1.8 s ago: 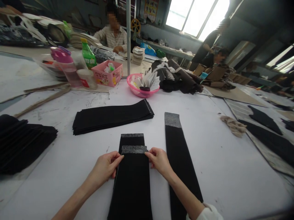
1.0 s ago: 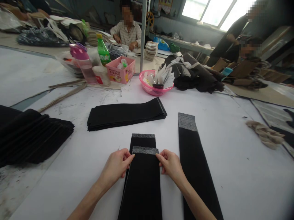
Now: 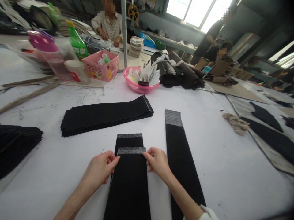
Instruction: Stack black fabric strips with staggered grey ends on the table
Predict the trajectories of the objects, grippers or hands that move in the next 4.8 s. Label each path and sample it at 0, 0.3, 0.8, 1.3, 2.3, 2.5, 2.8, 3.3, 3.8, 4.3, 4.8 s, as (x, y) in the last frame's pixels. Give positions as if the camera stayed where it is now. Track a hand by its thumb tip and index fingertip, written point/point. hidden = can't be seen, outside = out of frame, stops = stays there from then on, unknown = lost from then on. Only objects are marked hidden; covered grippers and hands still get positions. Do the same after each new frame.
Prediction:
black fabric strip with grey end: (129, 186) (129, 186) (129, 188) (129, 191) (127, 197) (127, 197) stops
left hand: (121, 157)/(114, 166) (121, 156)/(114, 166) (120, 156)/(114, 165) (120, 157)/(114, 165) (118, 162)/(126, 154) (119, 162)/(126, 154) (117, 162)/(126, 153) (116, 163)/(129, 154) stops
right hand: (145, 153)/(147, 159) (146, 153)/(147, 158) (145, 153)/(147, 158) (145, 153)/(146, 158) (140, 158)/(136, 154) (141, 161)/(136, 154) (146, 160)/(140, 155) (149, 155)/(145, 153) (146, 154)/(147, 152) (144, 170)/(147, 172) (144, 160)/(145, 165)

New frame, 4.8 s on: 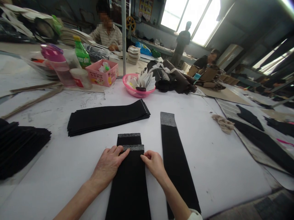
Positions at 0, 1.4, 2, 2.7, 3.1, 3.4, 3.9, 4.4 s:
left hand: (119, 157)/(129, 150) (117, 159)/(127, 151) (114, 161)/(122, 155) (119, 154)/(123, 153) (121, 149)/(121, 152) (122, 149)/(123, 146) (121, 149)/(122, 150) (119, 152)/(124, 148)
right hand: (143, 155)/(144, 160) (144, 151)/(143, 149) (142, 150)/(140, 152) (140, 147)/(140, 146) (129, 148)/(131, 146) (129, 147)/(129, 145) (128, 148)/(129, 149) (129, 148)/(127, 149)

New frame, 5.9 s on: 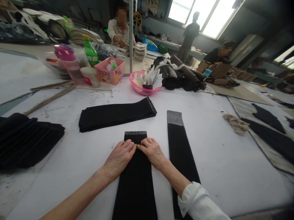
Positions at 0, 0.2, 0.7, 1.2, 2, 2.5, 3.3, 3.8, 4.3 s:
black fabric strip with grey end: (135, 183) (135, 184) (137, 184) (137, 184) (138, 181) (137, 183) (136, 185) (135, 189) (132, 200)
left hand: (130, 150)/(136, 146) (132, 151)/(136, 147) (132, 151)/(140, 145) (134, 152)/(143, 146) (137, 152)/(147, 146) (137, 151)/(147, 145) (122, 154)/(130, 147) (118, 156)/(125, 152) (134, 158)/(133, 158)
right hand: (140, 148)/(137, 147) (142, 148)/(140, 147) (146, 148)/(143, 147) (150, 148)/(148, 147) (153, 148)/(149, 147) (153, 148)/(149, 147) (149, 151)/(144, 145) (141, 148)/(143, 146) (139, 157)/(141, 159)

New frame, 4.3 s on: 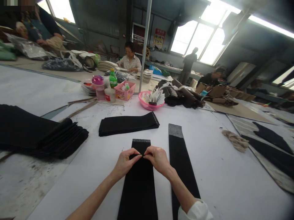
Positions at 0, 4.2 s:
black fabric strip with grey end: (139, 188) (127, 125)

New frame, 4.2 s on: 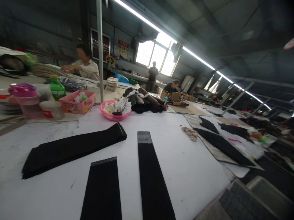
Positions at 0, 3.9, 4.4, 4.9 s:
black fabric strip with grey end: (153, 180) (148, 185) (137, 207) outside

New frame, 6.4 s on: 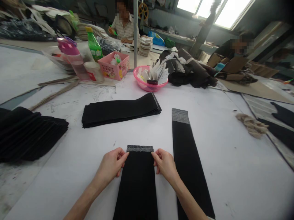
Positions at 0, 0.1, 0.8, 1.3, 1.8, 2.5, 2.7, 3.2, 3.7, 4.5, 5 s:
left hand: (129, 152)/(124, 162) (129, 152)/(124, 161) (129, 152)/(124, 162) (129, 153)/(123, 161) (128, 152)/(124, 160) (128, 152)/(124, 161) (128, 152)/(123, 161) (127, 153)/(123, 160) (127, 152)/(123, 160) (131, 157)/(137, 151) (128, 159)/(137, 149)
right hand: (153, 152)/(155, 160) (152, 152)/(154, 160) (153, 153)/(154, 160) (154, 153)/(154, 160) (153, 152)/(154, 160) (153, 152)/(154, 160) (153, 153)/(155, 159) (154, 153)/(155, 155) (154, 153)/(155, 156) (154, 154)/(154, 154) (153, 157)/(147, 149)

